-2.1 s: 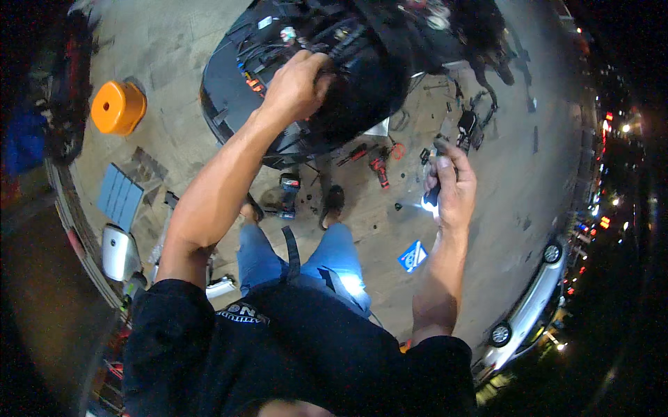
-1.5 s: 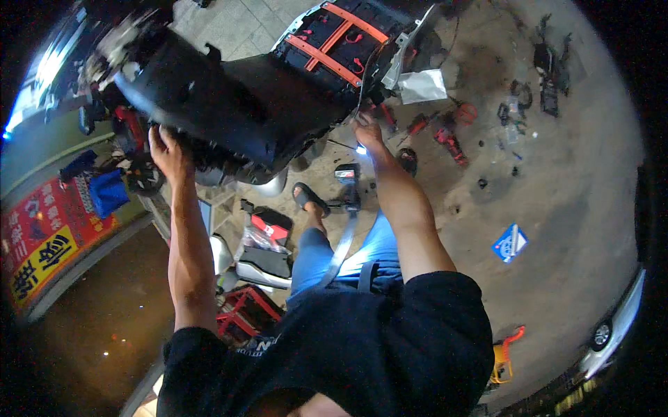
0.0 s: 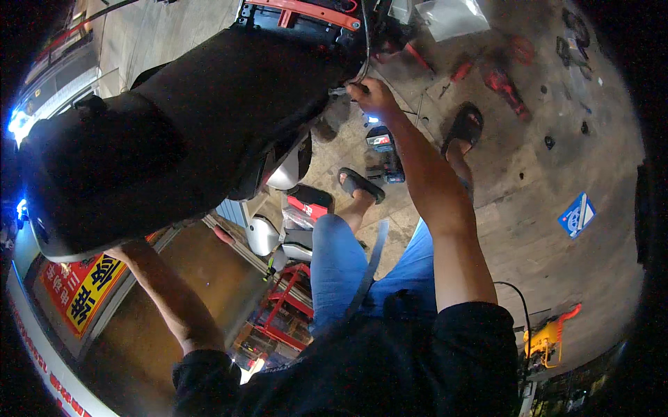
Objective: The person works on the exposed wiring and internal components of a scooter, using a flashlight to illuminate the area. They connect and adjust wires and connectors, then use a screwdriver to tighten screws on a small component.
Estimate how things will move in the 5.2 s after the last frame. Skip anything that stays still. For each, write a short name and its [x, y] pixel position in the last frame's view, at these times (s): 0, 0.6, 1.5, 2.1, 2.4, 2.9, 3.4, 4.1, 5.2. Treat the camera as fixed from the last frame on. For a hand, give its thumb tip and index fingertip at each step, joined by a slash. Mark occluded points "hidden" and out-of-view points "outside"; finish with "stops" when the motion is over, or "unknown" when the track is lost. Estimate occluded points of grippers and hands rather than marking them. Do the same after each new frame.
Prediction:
small black flashlight: [372, 115] [365, 106] [373, 93] [373, 81] [369, 83] [386, 60] [384, 57] [375, 80] [376, 68]
black cable with yellow band: [366, 60] [359, 59] [340, 67] [357, 62] [360, 62] [365, 49] [361, 43] [365, 51] [361, 51]
left hand: [106, 199]/[86, 200] [127, 236]/[112, 227] [346, 107]/[324, 95] [351, 110]/[332, 97] [348, 110]/[329, 96] [341, 107]/[325, 95] [341, 110]/[325, 95] [346, 115]/[336, 101] [340, 105]/[321, 91]
right hand: [347, 87]/[347, 85] [332, 86]/[338, 84] [345, 78]/[336, 69] [344, 68]/[348, 70] [341, 67]/[347, 71] [369, 31]/[371, 36] [364, 34]/[371, 38] [350, 63]/[351, 64] [360, 48]/[363, 48]

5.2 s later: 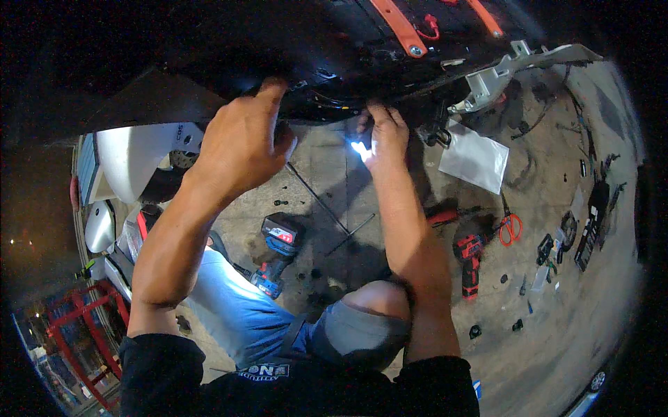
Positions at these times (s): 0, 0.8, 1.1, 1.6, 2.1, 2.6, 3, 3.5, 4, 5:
small black flashlight: [363, 140] [380, 144] [471, 151] [408, 123] [400, 124] [416, 126] [417, 124] [418, 127] [423, 129] [480, 150]
black cable with yellow band: [367, 105] [379, 106] [389, 111] [387, 102] [384, 103] [395, 94] [393, 94] [395, 95] [405, 99] [407, 93]
left hand: [284, 132]/[280, 89] [345, 101]/[346, 106] [348, 108]/[352, 110] [340, 113]/[347, 115] [336, 111]/[348, 108] [352, 111]/[361, 111] [356, 110]/[365, 107] [352, 109]/[363, 107] [348, 110]/[358, 108] [374, 97]/[371, 101]
right hand: [371, 100]/[372, 105] [386, 104]/[389, 108] [494, 151]/[483, 147] [398, 109]/[403, 98] [391, 114]/[395, 101] [405, 115]/[409, 98] [411, 114]/[427, 87] [407, 115]/[430, 91] [416, 118]/[440, 99] [509, 166]/[519, 155]

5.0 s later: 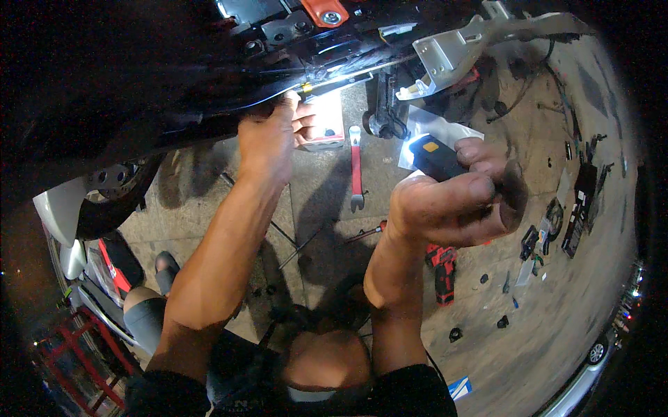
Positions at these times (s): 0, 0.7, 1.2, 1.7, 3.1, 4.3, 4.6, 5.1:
small black flashlight: [438, 158] [413, 176] [352, 214] [335, 217] hidden hidden outside hidden
black cable with yellow band: [329, 80] [319, 82] [312, 85] [296, 97] hidden hidden hidden hidden
left hand: [296, 91]/[298, 95] [300, 89]/[313, 92] [281, 102]/[286, 101] [282, 107]/[286, 100] [169, 273]/[195, 215] outside outside outside
right hand: [486, 185]/[503, 163] [469, 186]/[475, 163] [427, 317]/[451, 217] [390, 236]/[397, 188] unknown

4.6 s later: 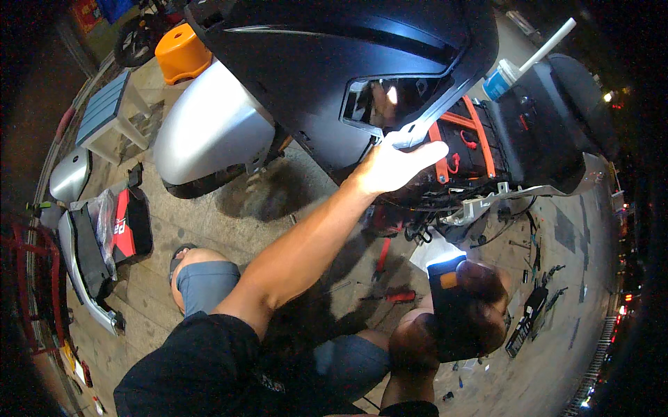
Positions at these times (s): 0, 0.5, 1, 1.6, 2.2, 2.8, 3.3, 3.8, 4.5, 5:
small black flashlight: [452, 308] [463, 320] hidden hidden hidden hidden hidden hidden hidden hidden
left hand: [441, 149]/[428, 134] [439, 151]/[423, 130] [371, 298]/[379, 256] [45, 207]/[54, 211] unknown
right hand: [438, 320]/[473, 291] [456, 331]/[474, 295] unknown

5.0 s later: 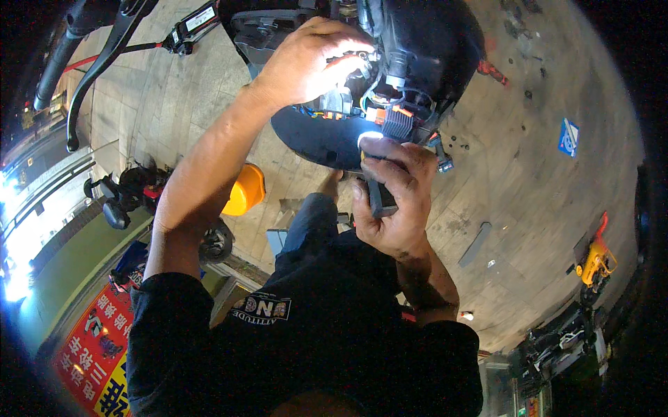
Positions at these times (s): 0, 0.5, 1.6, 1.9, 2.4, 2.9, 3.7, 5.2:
small black flashlight: [377, 182] [371, 187] [387, 172] [385, 172] [393, 179] [398, 174] [448, 208] [500, 187]
left hand: [356, 63]/[366, 50] [356, 60]/[363, 49] [355, 63]/[369, 49] [356, 63]/[364, 51] [356, 67]/[367, 52] [359, 65]/[368, 50] [342, 62]/[361, 44] [341, 66]/[337, 51]
right hand: [358, 184]/[365, 158] [355, 188]/[363, 165] [367, 174]/[382, 150] [367, 170]/[382, 144] [374, 176]/[392, 152] [380, 174]/[398, 149] [434, 208]/[463, 198] [496, 188]/[498, 180]

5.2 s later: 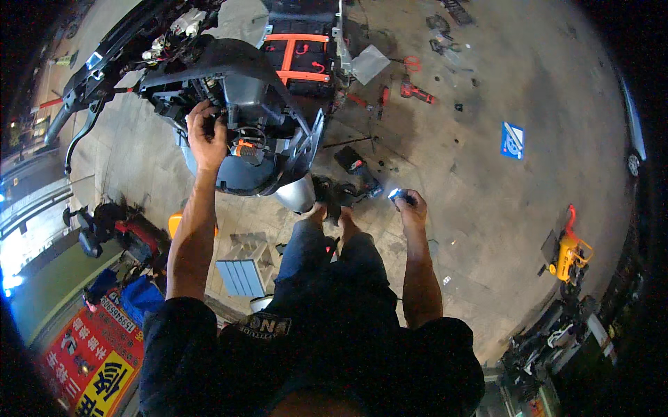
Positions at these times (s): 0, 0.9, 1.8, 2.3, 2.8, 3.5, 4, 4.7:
small black flashlight: [402, 197] [416, 65] outside [386, 76] [393, 141] [340, 161] [377, 159] [375, 201]
left hand: [218, 120]/[213, 110] [206, 154]/[192, 144] [164, 214]/[148, 215] [333, 148]/[317, 142] [379, 185]/[372, 186] [352, 195]/[349, 197] [200, 177]/[194, 178] [230, 111]/[221, 106]
right hand: [397, 198]/[399, 191] [410, 58]/[408, 55] outside [439, 154]/[442, 160] [392, 143]/[393, 144] [336, 170]/[337, 170] [373, 158]/[374, 156] [369, 205]/[364, 193]

